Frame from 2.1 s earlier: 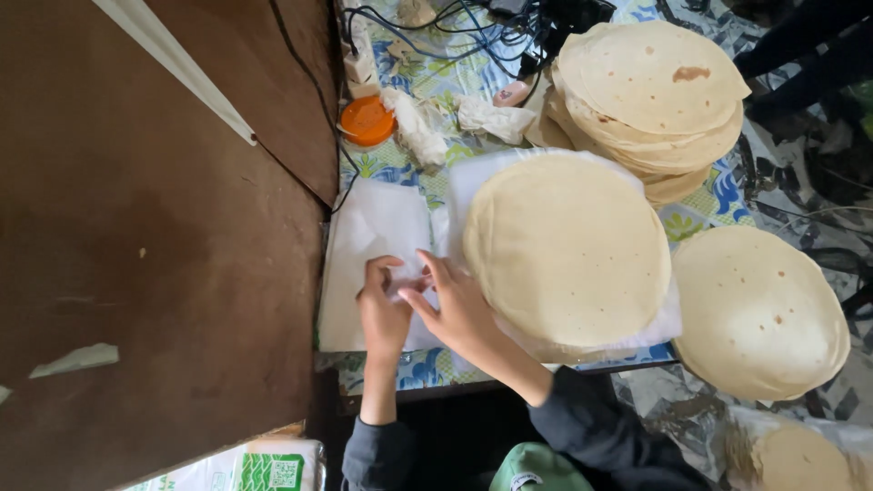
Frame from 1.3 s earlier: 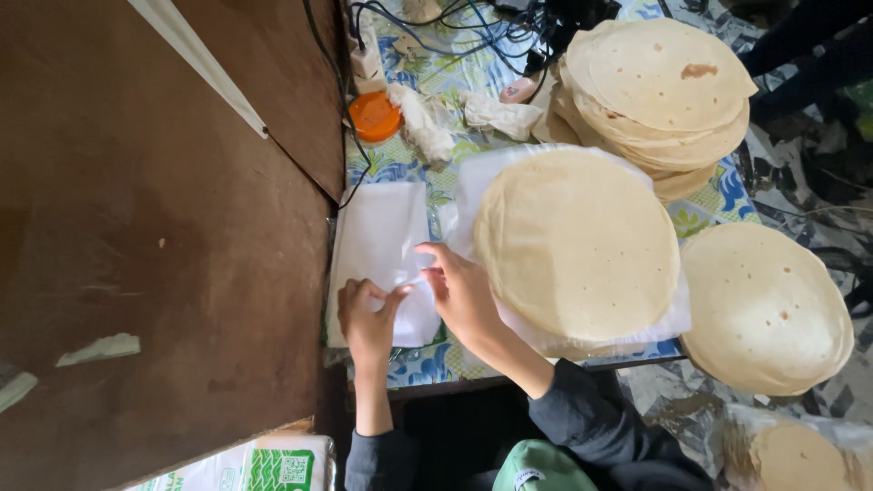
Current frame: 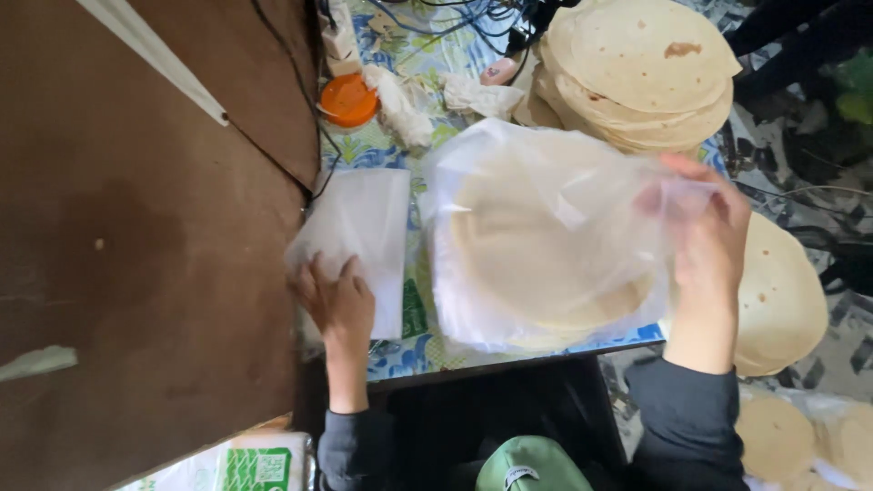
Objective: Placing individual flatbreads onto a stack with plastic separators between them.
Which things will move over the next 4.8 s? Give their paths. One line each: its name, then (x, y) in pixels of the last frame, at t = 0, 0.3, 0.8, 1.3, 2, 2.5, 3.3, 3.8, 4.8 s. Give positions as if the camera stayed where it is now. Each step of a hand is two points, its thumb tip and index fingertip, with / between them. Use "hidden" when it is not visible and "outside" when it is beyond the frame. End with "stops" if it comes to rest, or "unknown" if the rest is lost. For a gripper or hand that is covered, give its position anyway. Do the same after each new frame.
left hand: (352, 278)/(356, 258) (421, 243)/(421, 235) (462, 193)/(448, 196) (456, 177)/(429, 159) (457, 229)/(406, 185) (474, 288)/(447, 246) (562, 229)/(506, 172) (517, 219)/(461, 176) (566, 324)/(557, 288)
right hand: (676, 183)/(665, 164) (661, 223)/(664, 185) (623, 185)/(621, 180) (625, 161)/(628, 165) (647, 221)/(668, 184) (660, 265)/(661, 232) (560, 203)/(573, 155) (617, 180)/(616, 160) (678, 290)/(676, 285)

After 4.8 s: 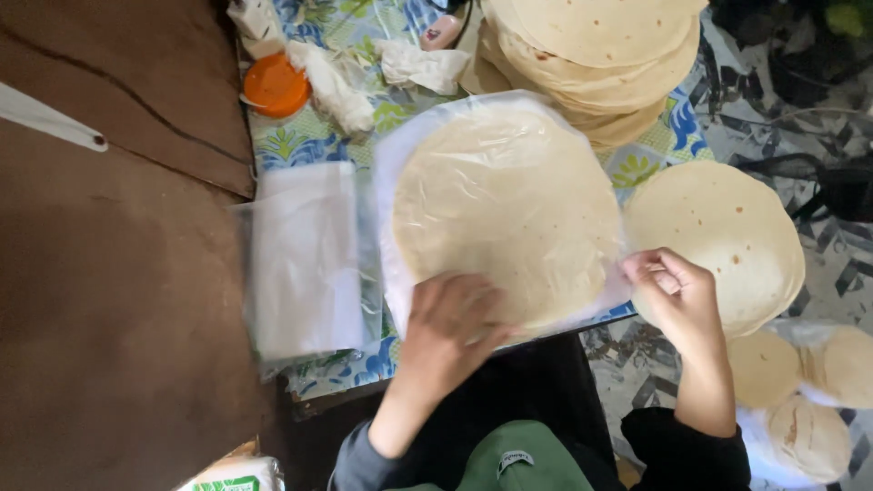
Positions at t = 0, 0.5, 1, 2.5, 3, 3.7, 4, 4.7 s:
clear plastic separator sheet: (502, 218) (508, 225) (503, 228) (480, 237) (501, 239) stops
round pale flatbread: (715, 243) (715, 243) (715, 243) (715, 243) (715, 243) (715, 243) (715, 243) (715, 277)
left hand: (512, 332)/(498, 295) (430, 337)/(435, 326) (454, 377)/(432, 334) (506, 324)/(538, 313) (527, 254)/(493, 192) (539, 264)/(495, 191) (545, 267)/(503, 188) (537, 261)/(502, 200)
right hand: (637, 268)/(636, 263) (648, 256)/(648, 260) (621, 284)/(627, 260) (506, 101)/(495, 69) (634, 236)/(688, 202) (636, 249)/(644, 241) (635, 240)/(643, 240) (633, 233)/(644, 237)

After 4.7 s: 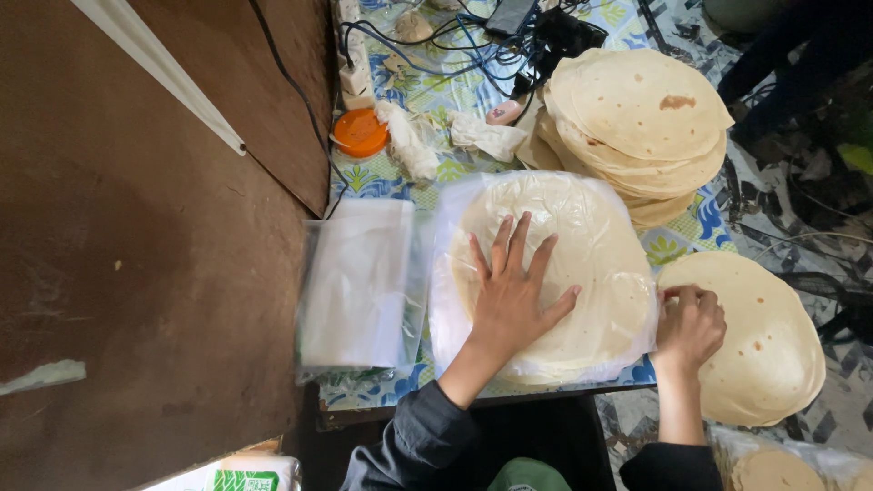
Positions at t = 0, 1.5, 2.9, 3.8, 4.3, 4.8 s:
left hand: (576, 293)/(552, 236) (684, 365)/(681, 323) (676, 349)/(681, 328) (662, 342)/(657, 318) (640, 342)/(655, 319) (663, 348)/(656, 305)
right hand: (662, 293)/(672, 299) (710, 314)/(717, 317) (685, 353)/(690, 324) (688, 343)/(686, 321) (691, 340)/(687, 322) (697, 339)/(697, 327)

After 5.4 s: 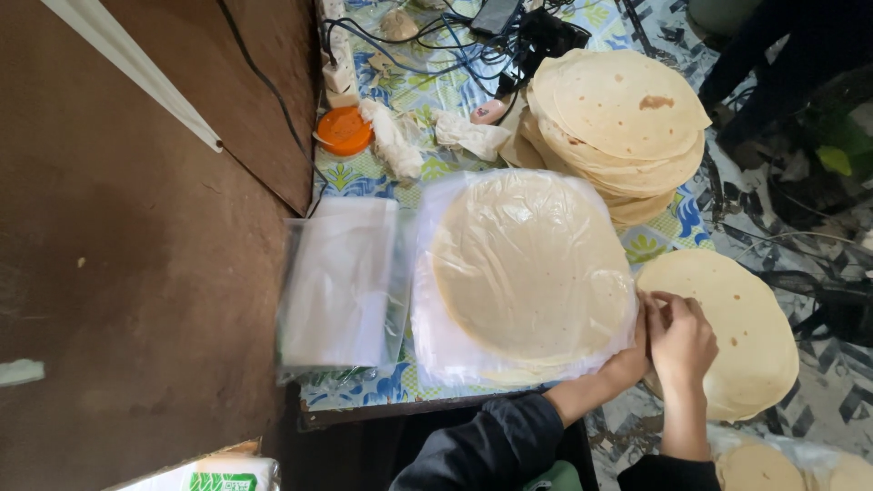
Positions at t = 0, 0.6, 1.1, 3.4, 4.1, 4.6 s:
round pale flatbread: (720, 333) (722, 332) (729, 336) (709, 417) (544, 252) (543, 257)
left hand: (647, 337)/(646, 302) (646, 348)/(652, 305) (647, 329)/(650, 293) (606, 443)/(641, 400) (469, 210)/(449, 190) (457, 227)/(452, 232)
right hand: (653, 301)/(659, 298) (661, 294)/(662, 293) (676, 299)/(691, 297) (788, 303)/(799, 252) (627, 222)/(619, 221) (626, 227)/(616, 224)

